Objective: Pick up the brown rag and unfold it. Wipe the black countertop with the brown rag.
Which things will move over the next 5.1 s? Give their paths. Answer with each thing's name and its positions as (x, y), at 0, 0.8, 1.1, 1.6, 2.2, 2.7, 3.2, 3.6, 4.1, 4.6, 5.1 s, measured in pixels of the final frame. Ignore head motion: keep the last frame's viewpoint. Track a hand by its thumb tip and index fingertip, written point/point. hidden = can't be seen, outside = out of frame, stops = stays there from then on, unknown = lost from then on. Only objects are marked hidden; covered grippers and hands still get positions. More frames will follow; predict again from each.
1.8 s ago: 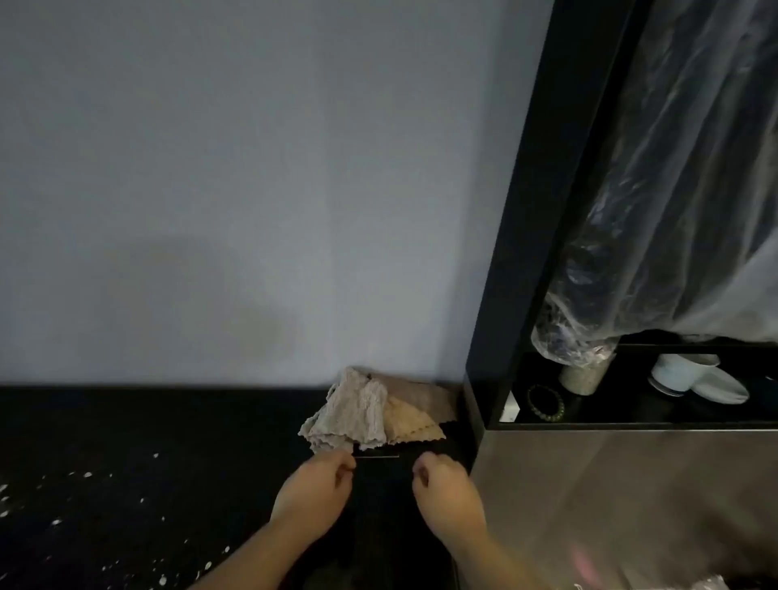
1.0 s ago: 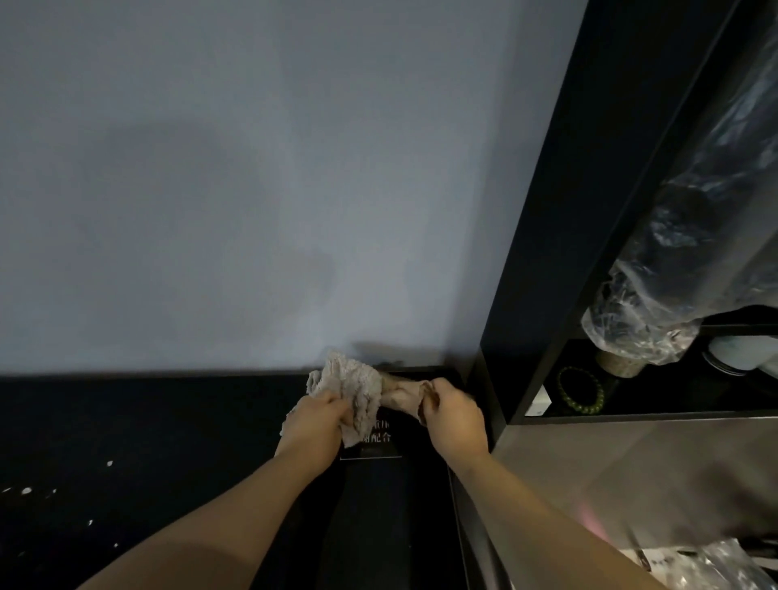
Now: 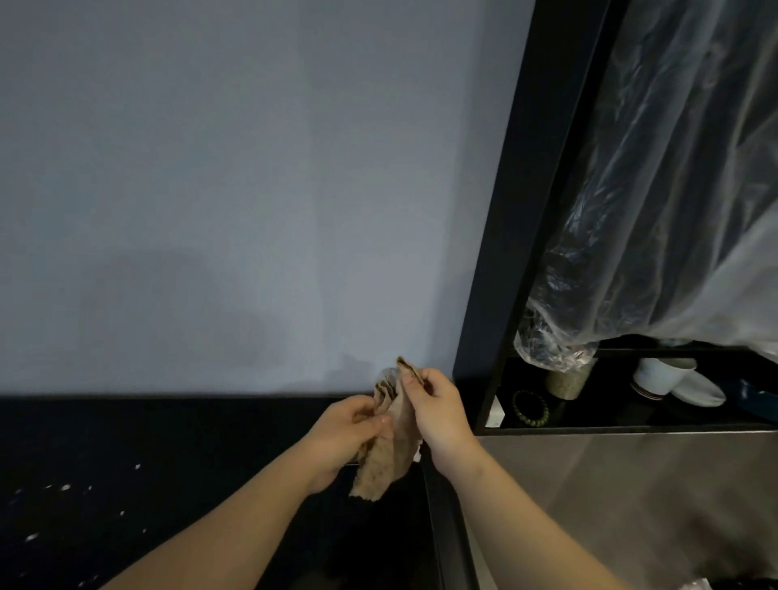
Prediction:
brown rag: (388, 438) (213, 552) (122, 564) (239, 549) (373, 484) (388, 539) (356, 526) (399, 479) (362, 505) (376, 493) (422, 477)
left hand: (389, 414)/(397, 411) (222, 467)/(243, 438) (178, 470)/(218, 449) (235, 451)/(257, 444) (336, 442)/(350, 430) (357, 547)/(358, 542) (322, 494)/(326, 456) (301, 510)/(289, 469) (295, 521)/(291, 473) (294, 527)/(294, 479) (295, 529)/(295, 480)
right hand: (402, 370)/(397, 387) (247, 515)/(277, 451) (234, 456)/(232, 474) (285, 441)/(293, 451) (405, 440)/(403, 430) (397, 563)/(397, 547) (382, 537)/(368, 514) (383, 525)/(392, 493) (350, 554)/(346, 537) (374, 533)/(372, 502) (413, 493)/(429, 462)

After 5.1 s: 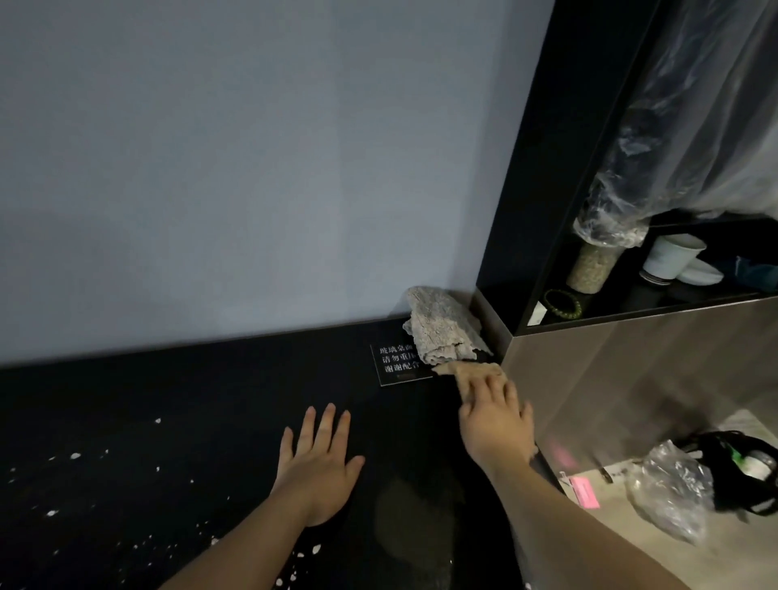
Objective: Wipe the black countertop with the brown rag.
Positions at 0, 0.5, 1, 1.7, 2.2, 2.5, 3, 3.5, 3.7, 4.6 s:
brown rag: (479, 380) (483, 408) (437, 433) (392, 402) (395, 403) (501, 374) (353, 389) (318, 377) (364, 331) (348, 336)
left hand: (360, 450)/(345, 406) (359, 448)/(343, 405) (360, 449)/(344, 404) (303, 441)/(287, 395) (297, 442)/(284, 396) (299, 441)/(286, 396) (298, 445)/(284, 396) (296, 445)/(277, 395) stops
right hand: (469, 397)/(476, 368) (473, 440)/(461, 414) (436, 485)/(412, 460) (371, 420)/(367, 383) (418, 447)/(401, 417) (504, 407)/(501, 361) (340, 408)/(324, 375) (319, 399)/(289, 377) (363, 349)/(353, 319) (338, 350)/(328, 316)

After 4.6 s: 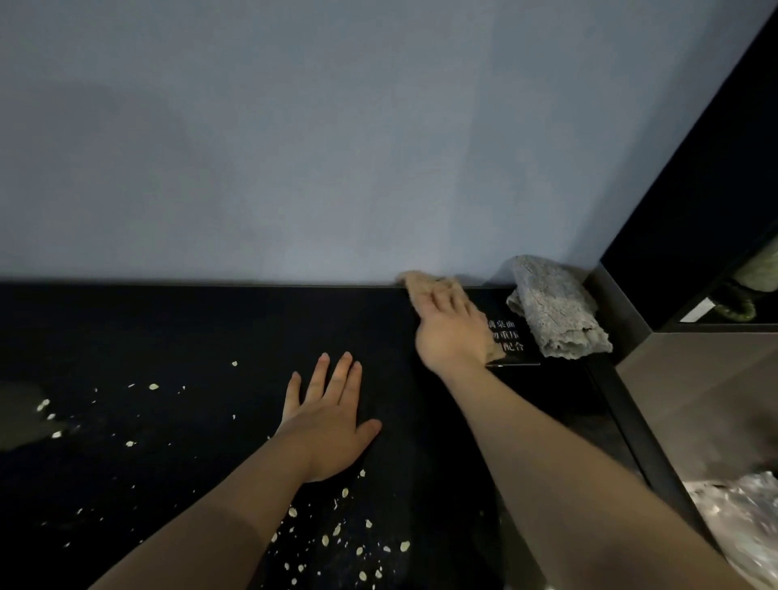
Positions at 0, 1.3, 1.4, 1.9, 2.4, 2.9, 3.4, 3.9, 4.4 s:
brown rag: (440, 302) (540, 382) (609, 383) (582, 415) (511, 507) (650, 519) (563, 587) outside outside
left hand: (379, 414)/(357, 355) (385, 409)/(378, 362) (415, 432)/(406, 380) (431, 460)/(424, 403) (437, 497)/(426, 429) outside/(445, 499) outside/(417, 556) outside/(433, 530) outside/(431, 565)
right hand: (428, 316)/(419, 276) (541, 410)/(527, 381) (592, 401)/(597, 366) (571, 444)/(554, 402) (534, 568)/(495, 518) (649, 567)/(620, 490) outside outside outside

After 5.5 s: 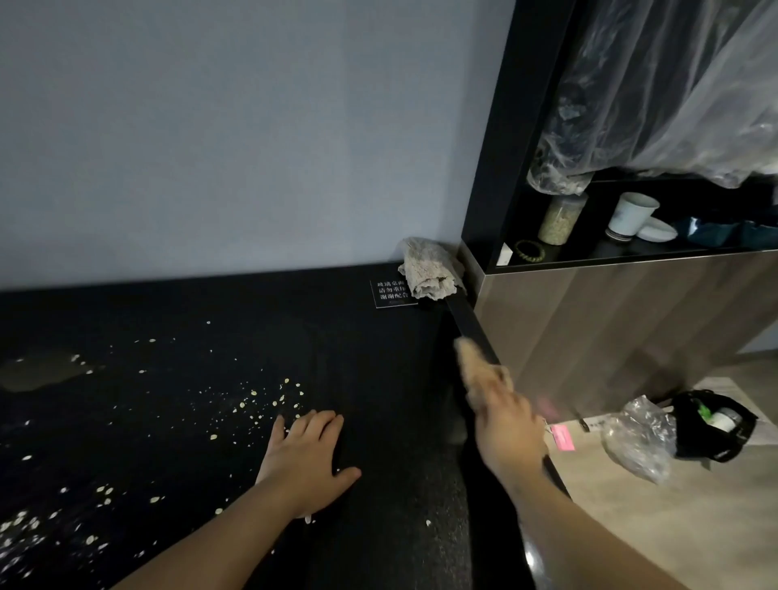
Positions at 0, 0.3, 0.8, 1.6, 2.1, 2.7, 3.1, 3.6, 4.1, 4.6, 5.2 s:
brown rag: (481, 372) (475, 419) (495, 440) (554, 438) (516, 401) (423, 509) (437, 521) (390, 568) (362, 541) (335, 506) (423, 443)
left hand: (361, 460)/(341, 404) (358, 460)/(339, 407) (356, 473)/(339, 419) (354, 483)/(342, 429) (355, 485)/(343, 429) (355, 538)/(344, 530) (346, 561)/(332, 560) (338, 570)/(325, 575) (293, 579)/(265, 531) outside/(179, 502) (200, 583)/(187, 469)
right hand: (484, 406)/(477, 364) (483, 460)/(473, 438) (483, 472)/(480, 410) (542, 457)/(550, 420) (514, 429)/(516, 395) (426, 572)/(410, 514) (434, 584)/(423, 515) outside/(377, 580) outside/(335, 564) (347, 564)/(343, 524) (411, 473)/(417, 431)

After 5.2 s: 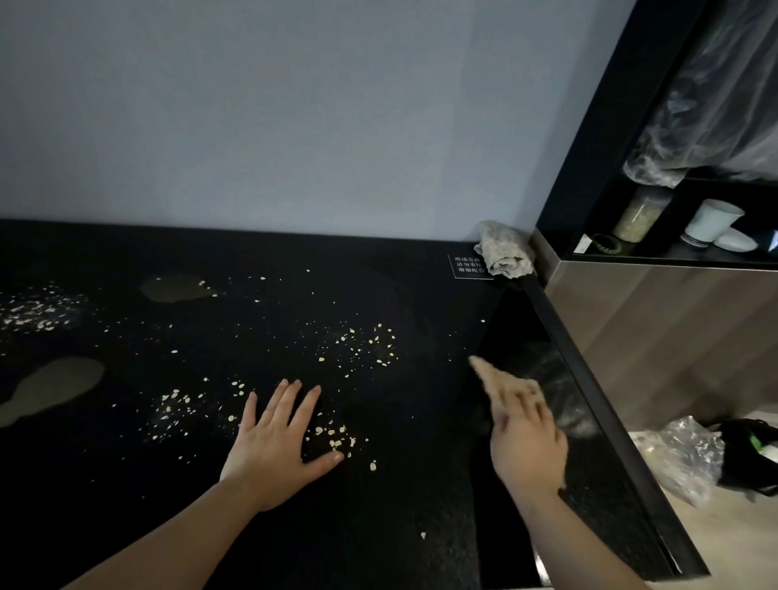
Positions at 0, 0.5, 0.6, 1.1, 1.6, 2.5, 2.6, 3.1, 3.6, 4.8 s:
brown rag: (508, 388) (515, 381) (454, 376) (522, 356) (571, 346) (439, 342) (480, 323) (416, 311) (439, 351) (474, 352)
left hand: (337, 453)/(311, 374) (345, 442)/(319, 368) (347, 435)/(319, 365) (347, 426)/(310, 363) (346, 423)/(311, 362) (346, 423)/(313, 363) (346, 421)/(313, 364) (348, 419)/(311, 370) (346, 423)/(313, 365) (307, 380)/(299, 345)
right hand: (497, 411)/(502, 379) (495, 394)/(510, 359) (439, 401)/(434, 354) (500, 371)/(519, 346) (552, 356)/(580, 351) (452, 371)/(442, 343) (494, 349)/(500, 325) (424, 336)/(411, 315) (438, 379)/(433, 364) (481, 388)/(481, 359)

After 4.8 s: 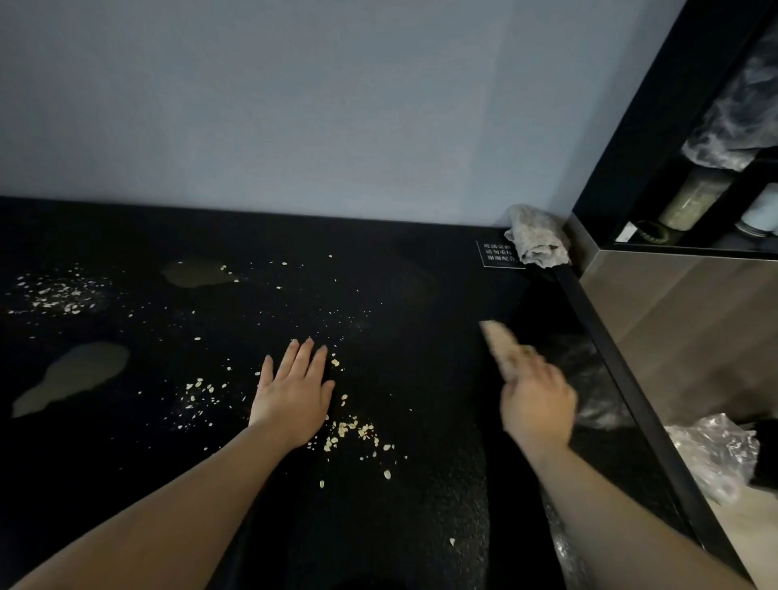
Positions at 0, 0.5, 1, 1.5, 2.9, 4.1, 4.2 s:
brown rag: (504, 348) (388, 326) (362, 323) (394, 315) (368, 283) (367, 265) (423, 262)
left hand: (331, 372)/(322, 336) (318, 361)/(318, 332) (287, 341)/(282, 306) (279, 317)/(273, 290) (286, 317)/(272, 283) (270, 300)/(266, 277) (266, 303)/(263, 274)
right hand: (511, 387)/(512, 355) (398, 349)/(379, 326) (359, 350)/(354, 311) (385, 339)/(386, 305) (387, 304)/(381, 288) (384, 287)/(376, 272) (412, 284)/(428, 266)

